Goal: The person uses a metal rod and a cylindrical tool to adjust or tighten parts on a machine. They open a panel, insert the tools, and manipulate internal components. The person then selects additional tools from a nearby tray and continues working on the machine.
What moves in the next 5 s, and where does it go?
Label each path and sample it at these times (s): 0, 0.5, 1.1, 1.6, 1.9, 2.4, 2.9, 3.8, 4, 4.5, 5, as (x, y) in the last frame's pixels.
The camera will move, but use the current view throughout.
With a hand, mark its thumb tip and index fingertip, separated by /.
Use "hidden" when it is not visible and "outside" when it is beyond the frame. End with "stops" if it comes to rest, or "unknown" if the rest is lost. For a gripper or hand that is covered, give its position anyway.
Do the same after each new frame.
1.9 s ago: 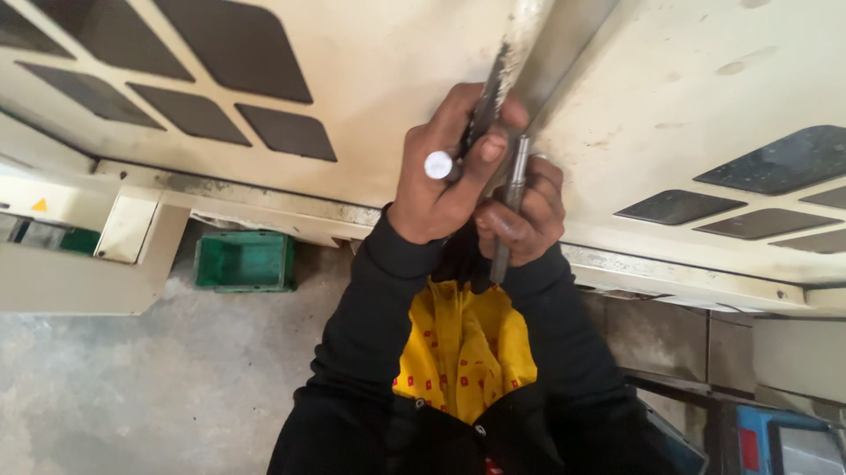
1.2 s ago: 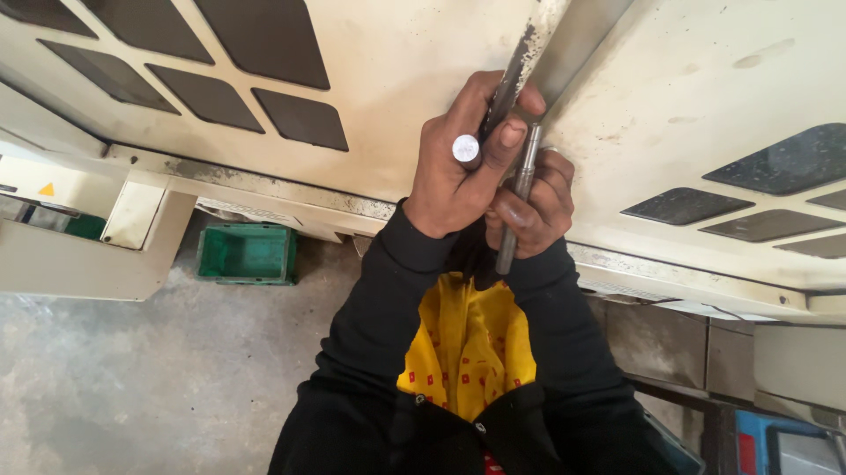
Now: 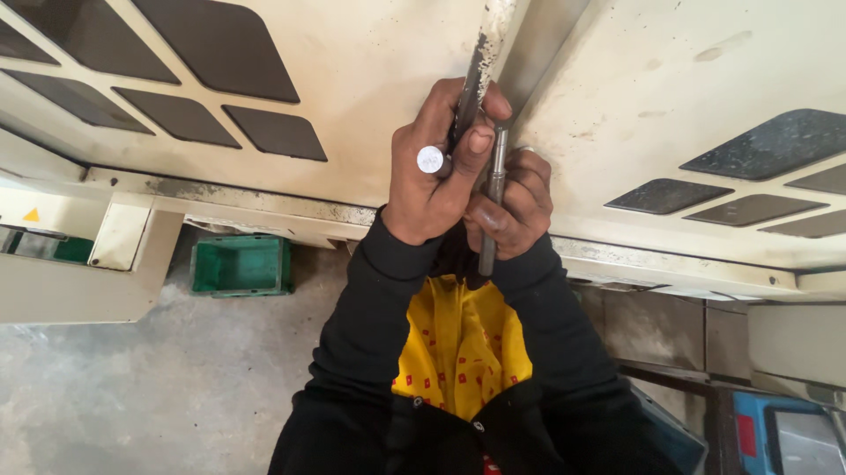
dark steel rod with flat bright end: (438, 164) (429, 164) (435, 166) (422, 165) (411, 166) stops
cream sliding door with long worn handle: (218, 47) (216, 46) (222, 47) (220, 42) (216, 43) (207, 44) (203, 45) (212, 40) (215, 38) (260, 32) (271, 48)
left hand: (486, 128)/(488, 111) (483, 132)/(487, 119) (489, 128)/(489, 117) (482, 132)/(480, 119) (471, 132)/(468, 124) (461, 128)/(459, 120) (461, 128)/(459, 123) (464, 128)/(462, 122) stops

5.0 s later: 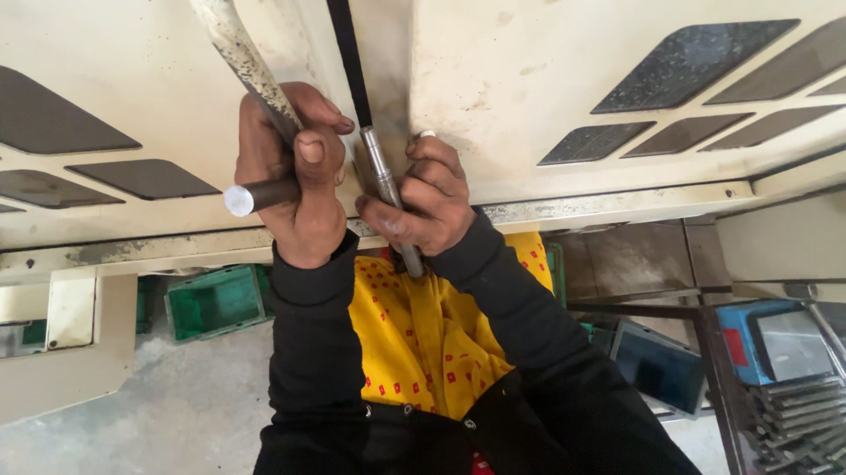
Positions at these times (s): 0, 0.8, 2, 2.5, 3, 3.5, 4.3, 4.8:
dark steel rod with flat bright end: (268, 194) (269, 192) (270, 192) (273, 189) (271, 187) (271, 188) (269, 188) (241, 190)
cream sliding door with long worn handle: (33, 112) (27, 109) (10, 111) (14, 108) (15, 111) (15, 111) (12, 103) outside
left hand: (310, 138)/(325, 124) (311, 137)/(321, 120) (310, 139)/(324, 120) (312, 136)/(326, 120) (311, 136)/(324, 119) (311, 137)/(328, 121) (311, 137)/(329, 123) (278, 135)/(297, 121)

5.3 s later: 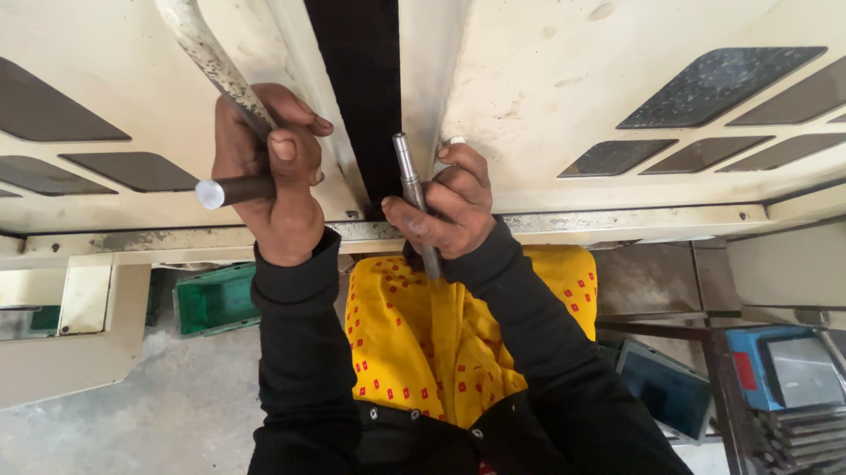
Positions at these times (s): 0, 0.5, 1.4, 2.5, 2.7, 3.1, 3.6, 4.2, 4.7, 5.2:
dark steel rod with flat bright end: (245, 190) (248, 186) (234, 193) (235, 192) (236, 190) (238, 189) (240, 189) (128, 177) outside outside
shiny stepped steel shaft: (416, 206) (420, 207) (414, 208) (414, 207) (414, 208) (414, 208) (415, 209) (437, 204) (623, 201) (629, 275)
cream sliding door with long worn handle: (24, 103) (29, 96) (21, 107) (23, 106) (24, 106) (23, 104) (27, 101) outside outside outside
cream sliding door with speckled windows: (656, 88) (648, 98) (644, 93) (644, 93) (644, 93) (644, 93) (644, 94) (642, 90) (663, 135) hidden
black cloth rag: (416, 256) (414, 261) (410, 261) (410, 261) (410, 261) (410, 261) (411, 262) (418, 260) (506, 247) (519, 272)
left hand: (281, 137)/(297, 123) (281, 140)/(301, 124) (269, 141)/(289, 124) (267, 139)/(290, 125) (270, 139)/(292, 124) (272, 139)/(293, 124) (273, 139)/(292, 121) (162, 127)/(195, 125) outside outside
right hand: (393, 191)/(390, 214) (398, 190)/(393, 211) (391, 194)/(385, 214) (389, 194)/(386, 214) (389, 195)/(386, 215) (389, 194)/(386, 215) (392, 194)/(392, 215) (428, 190)/(417, 207) (608, 248)/(586, 217) (605, 251)/(621, 226)

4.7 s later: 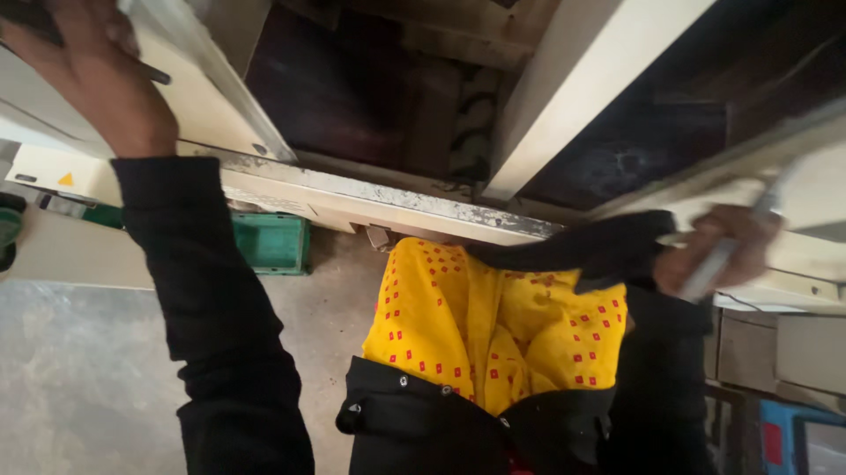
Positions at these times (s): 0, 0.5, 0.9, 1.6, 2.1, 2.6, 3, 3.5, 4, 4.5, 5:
dark steel rod with flat bright end: (112, 59) (58, 149) (291, 12) (345, 113) (291, 152) (285, 139) (283, 133) (287, 130) (284, 131) (290, 134) (510, 210)
shiny stepped steel shaft: (730, 240) (712, 314) (424, 190) (420, 181) outside hidden hidden hidden hidden hidden hidden
cream sliding door with long worn handle: (33, 73) outside outside outside outside outside outside outside outside outside hidden
black cloth rag: (595, 251) (606, 278) (675, 221) stops
machined steel shaft: hidden hidden hidden (352, 102) (291, 137) (284, 119) (279, 112) (283, 110) (279, 112) (287, 119) (513, 177)
left hand: outside (49, 98)/(54, 77) (282, 9)/outside (329, 106)/(344, 93) (289, 158)/(279, 126) (288, 142)/(273, 106) (283, 138)/(266, 100) (286, 137)/(269, 100) (283, 138)/(266, 103) (291, 138)/(280, 109) (526, 189)/(520, 165)
right hand: (696, 282)/(681, 246) (694, 284)/(717, 264) (413, 190)/(408, 169) (412, 184)/(406, 153) outside outside outside outside outside outside (515, 198)/(505, 179)

